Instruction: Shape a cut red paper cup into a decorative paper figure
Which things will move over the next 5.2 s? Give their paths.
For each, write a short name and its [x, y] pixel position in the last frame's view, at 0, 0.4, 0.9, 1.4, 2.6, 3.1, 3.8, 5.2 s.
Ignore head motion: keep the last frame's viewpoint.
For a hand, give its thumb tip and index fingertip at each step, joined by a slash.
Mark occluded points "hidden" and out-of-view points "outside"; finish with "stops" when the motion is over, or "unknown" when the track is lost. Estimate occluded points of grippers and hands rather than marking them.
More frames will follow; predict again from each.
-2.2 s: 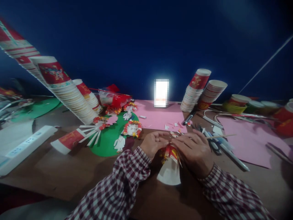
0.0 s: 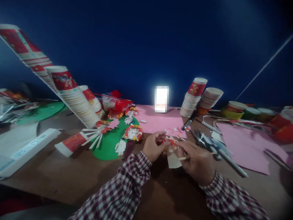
cut red and white paper cup: [173, 154] [172, 158] [173, 154] [175, 161] [175, 161] [174, 160] [174, 168] [174, 167]
thin wooden stick: [197, 156] [197, 156] [199, 151] [203, 152] [203, 158] [207, 160] [210, 160] [211, 160]
left hand: [170, 142]/[168, 133] [170, 144]/[174, 142] [170, 142]/[171, 141] [171, 145]/[173, 144] [173, 145]/[174, 145] [173, 147]/[174, 146] [173, 147]/[173, 147] [172, 144]/[173, 148]
right hand: [180, 150]/[176, 143] [177, 154]/[176, 142] [192, 148]/[186, 138] [181, 146]/[176, 140] [178, 147]/[174, 139] [178, 148]/[173, 143] [179, 147]/[175, 143] [178, 149]/[174, 145]

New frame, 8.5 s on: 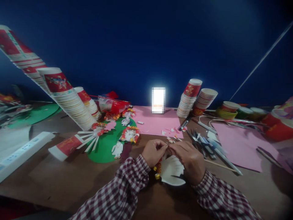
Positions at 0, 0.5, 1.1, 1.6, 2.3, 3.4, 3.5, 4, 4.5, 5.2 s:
cut red and white paper cup: [171, 169] [171, 168] [172, 167] [171, 169] [170, 169] [169, 165] [169, 169] [171, 162] [171, 160] [171, 164]
thin wooden stick: [206, 160] [205, 163] [206, 162] [206, 162] [205, 161] [204, 167] [204, 164] stops
left hand: [169, 146]/[169, 150] [168, 146]/[169, 147] [168, 148]/[170, 147] [170, 149]/[171, 150] [168, 145]/[169, 151] [168, 148]/[165, 140] [168, 148]/[166, 141] [171, 149]/[170, 152] stops

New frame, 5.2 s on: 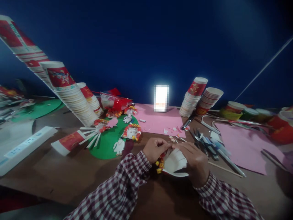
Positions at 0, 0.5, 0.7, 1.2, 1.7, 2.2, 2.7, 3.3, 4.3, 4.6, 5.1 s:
cut red and white paper cup: [173, 163] [174, 163] [175, 164] [171, 157] [172, 165] [172, 164] [171, 164] [168, 172] [170, 172] [165, 170] [170, 173]
left hand: [172, 143]/[169, 150] [171, 145]/[170, 150] [171, 146]/[171, 148] [170, 148]/[168, 142] [170, 151]/[170, 140] [172, 151]/[174, 144] [172, 154]/[173, 144] [174, 156]/[176, 140] [173, 148]/[176, 151] [173, 149]/[175, 146] [173, 145]/[172, 151]
right hand: [176, 154]/[173, 147] [174, 154]/[172, 145] [174, 155]/[172, 145] [177, 153]/[171, 144] [175, 151]/[170, 146] [176, 151]/[171, 146] [177, 150]/[172, 145] [179, 146]/[174, 142] [178, 148]/[173, 144] stops

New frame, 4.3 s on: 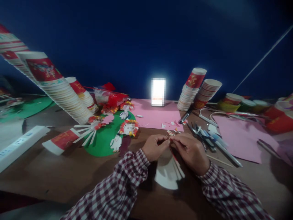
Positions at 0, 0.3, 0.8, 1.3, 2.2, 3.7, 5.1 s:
cut red and white paper cup: [168, 166] [163, 164] [168, 167] [167, 165] [162, 163] [164, 163] [164, 161]
thin wooden stick: [207, 156] [207, 155] [207, 155] [205, 153] [204, 151] stops
left hand: [171, 142]/[174, 145] [170, 143]/[173, 140] [170, 139]/[170, 145] [170, 140]/[170, 144] [169, 143]/[165, 134] [170, 140]/[170, 148] [169, 142]/[168, 134]

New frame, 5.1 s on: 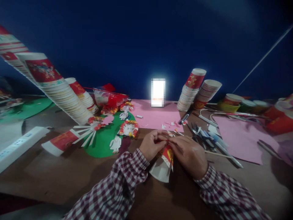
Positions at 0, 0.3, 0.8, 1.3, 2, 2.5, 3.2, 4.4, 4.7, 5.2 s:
cut red and white paper cup: [164, 163] [165, 163] [166, 163] [164, 162] [165, 161] [164, 161] [163, 155] [166, 155] stops
thin wooden stick: [206, 152] [205, 151] [206, 150] [206, 151] [204, 151] [204, 150] [195, 149] stops
left hand: [169, 143]/[168, 135] [170, 143]/[168, 134] [170, 143]/[168, 133] [169, 142]/[168, 134] [169, 141]/[167, 134] [170, 141]/[167, 134] [166, 136]/[163, 128] [167, 134]/[168, 132] [171, 141]/[170, 132] [168, 139]/[168, 134]
right hand: [172, 144]/[170, 140] [173, 145]/[169, 140] [173, 144]/[170, 140] [172, 144]/[170, 141] [173, 144]/[168, 142] [172, 144]/[168, 140] [174, 145]/[172, 133] [175, 145]/[169, 134] [176, 143]/[171, 133] [175, 147]/[169, 138]

